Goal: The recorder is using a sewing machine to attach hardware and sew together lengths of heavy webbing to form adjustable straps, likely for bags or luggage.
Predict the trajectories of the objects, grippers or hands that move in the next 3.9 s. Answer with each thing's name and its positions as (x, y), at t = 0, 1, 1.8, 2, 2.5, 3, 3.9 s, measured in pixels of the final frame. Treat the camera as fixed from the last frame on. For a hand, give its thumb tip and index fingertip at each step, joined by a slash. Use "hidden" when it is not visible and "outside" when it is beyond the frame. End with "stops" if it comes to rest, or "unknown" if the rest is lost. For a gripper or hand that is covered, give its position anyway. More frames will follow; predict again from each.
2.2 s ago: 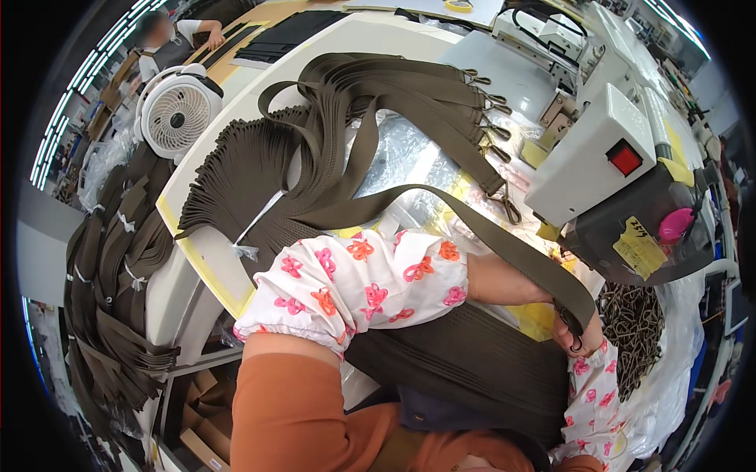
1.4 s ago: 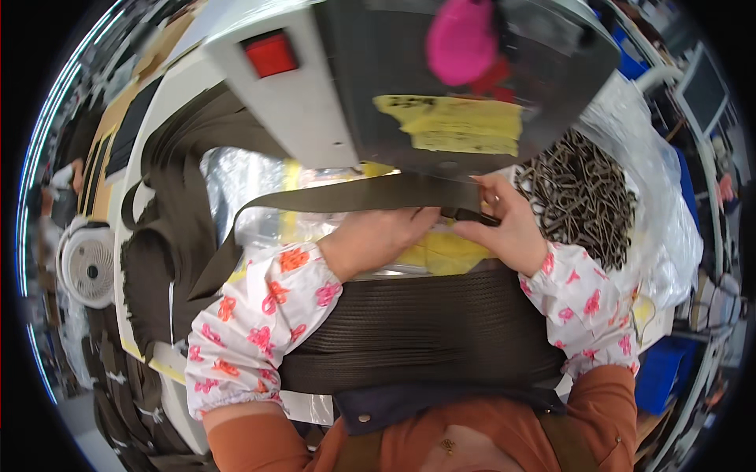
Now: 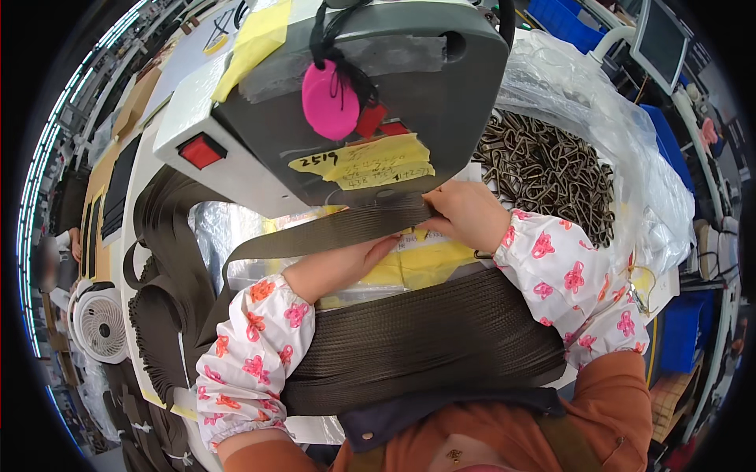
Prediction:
olive webbing strap: (325, 232) (290, 224) (268, 230) (264, 231) (256, 228) (224, 218) (223, 219)
left hand: (396, 245)/(402, 225) (374, 249)/(389, 221) (378, 239)/(393, 223) (369, 236)/(384, 221) (369, 229)/(383, 215) (361, 214)/(367, 204) (367, 229)/(372, 221)
right hand: (427, 227)/(417, 197) (426, 237)/(413, 219) (433, 237)/(419, 221) (431, 236)/(416, 220) (431, 232)/(417, 214) (429, 209)/(417, 197) (428, 229)/(414, 213)

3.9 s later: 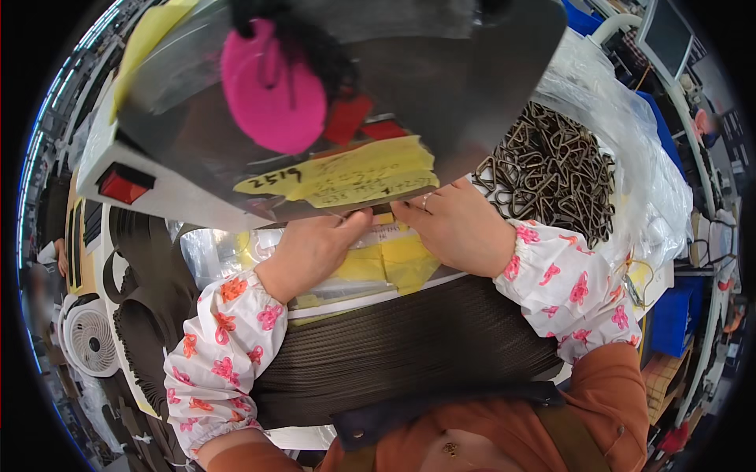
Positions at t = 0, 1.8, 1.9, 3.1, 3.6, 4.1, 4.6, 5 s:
olive webbing strap: (195, 227) (222, 220) (221, 219) (193, 227) (222, 231) (254, 236) (227, 229) (192, 212)
left hand: (352, 226)/(357, 216) (364, 236)/(370, 226) (364, 233)/(369, 224) (344, 217)/(361, 208) (322, 212)/(337, 199) (192, 246)/(189, 254) (165, 207)/(158, 206) (187, 228)/(182, 207)
right hand: (419, 226)/(404, 209) (427, 225)/(404, 209) (427, 224)/(404, 209) (417, 214)/(402, 203) (418, 203)/(401, 192) (418, 205)/(410, 195) (342, 256)/(331, 245) (408, 298)/(402, 278)

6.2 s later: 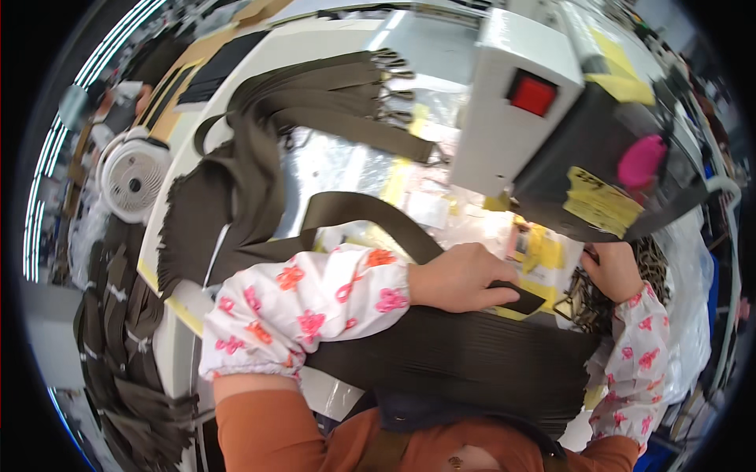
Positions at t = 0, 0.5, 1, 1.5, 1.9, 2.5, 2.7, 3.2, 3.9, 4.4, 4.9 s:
olive webbing strap: (372, 209) (371, 217) (397, 218) (414, 211) (403, 229) (396, 229) (397, 229) (407, 241) (401, 228) (444, 218) (451, 209)
metal snap hook: hidden (567, 282) (525, 272) hidden hidden hidden hidden (536, 306) (561, 321) (550, 253) (542, 250)
left hand: (513, 297)/(507, 287) (506, 260)/(500, 259) (491, 267)/(497, 242) (504, 271)/(508, 252) (506, 253)/(509, 241) (502, 264)/(505, 249) (508, 255)/(499, 257) (517, 312)/(538, 295) (508, 273)/(517, 258) (480, 258)/(500, 250) (481, 260)/(494, 247)
right hand: (584, 257)/(585, 248) (579, 270)/(584, 259) (515, 270)/(531, 264) (511, 259)/(498, 264) (516, 262)/(502, 281) (529, 251)/(517, 265) (523, 252)/(518, 258) (537, 239)/(520, 244) (542, 255)/(519, 270) (523, 259)/(539, 228) (523, 258)/(531, 230)

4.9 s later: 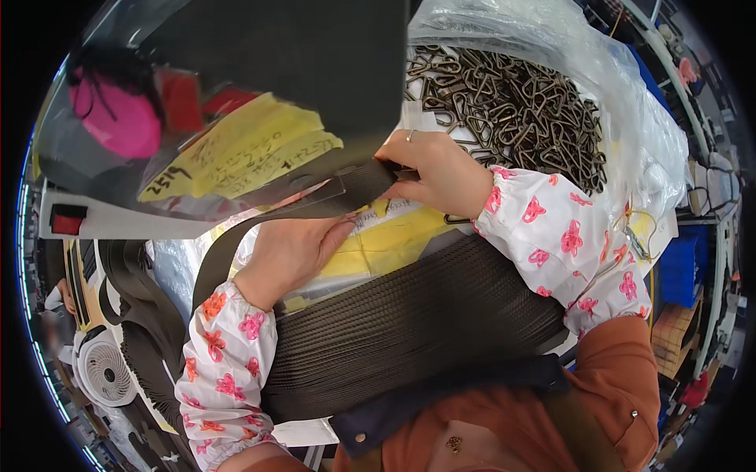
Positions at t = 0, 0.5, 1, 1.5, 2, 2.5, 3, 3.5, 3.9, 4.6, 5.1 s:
olive webbing strap: (278, 212) (240, 228) (210, 236) (191, 252) (190, 255) (199, 261) (192, 256) stops
left hand: (347, 229)/(352, 207) (353, 231)/(353, 208) (349, 229)/(350, 204) (331, 222)/(344, 196) (333, 218)/(347, 197) (356, 222)/(360, 207) (333, 218)/(346, 197) (328, 212)/(339, 192) (324, 201)/(335, 182) (307, 196)/(317, 180) (331, 221)/(337, 208)
right hand: (387, 196)/(375, 163) (383, 196)/(374, 166) (386, 201)/(364, 184) (395, 207)/(368, 186) (398, 203)/(375, 187) (409, 206)/(389, 190) (400, 207)/(379, 189) (396, 202)/(374, 187) (395, 187)/(375, 176) (396, 174)/(367, 159) (393, 204)/(372, 189)

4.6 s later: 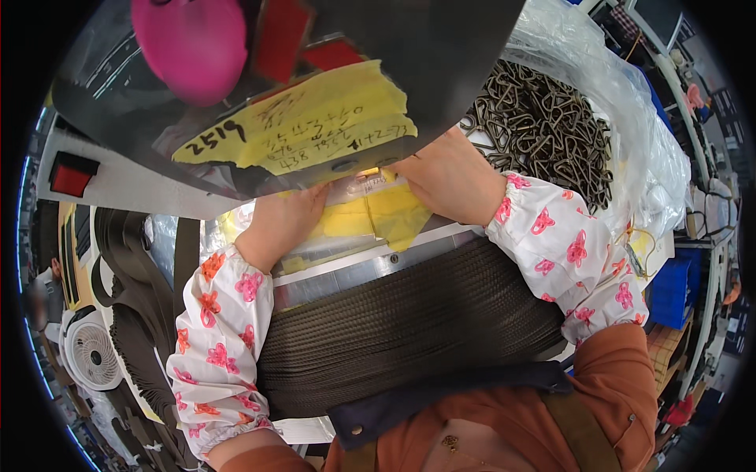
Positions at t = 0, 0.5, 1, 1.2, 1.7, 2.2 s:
olive webbing strap: (188, 238) (188, 241) (189, 241) (184, 242) (188, 223) (207, 189)
left hand: (317, 188)/(327, 173) (342, 216)/(350, 202) (333, 214)/(347, 203) (321, 203)/(339, 187) (303, 194)/(314, 177) (208, 225)/(196, 217)
right hand: (411, 174)/(383, 156) (407, 204)/(387, 187) (409, 197)/(390, 186) (408, 186)/(386, 173) (410, 175)/(392, 168) (418, 180)/(404, 171)

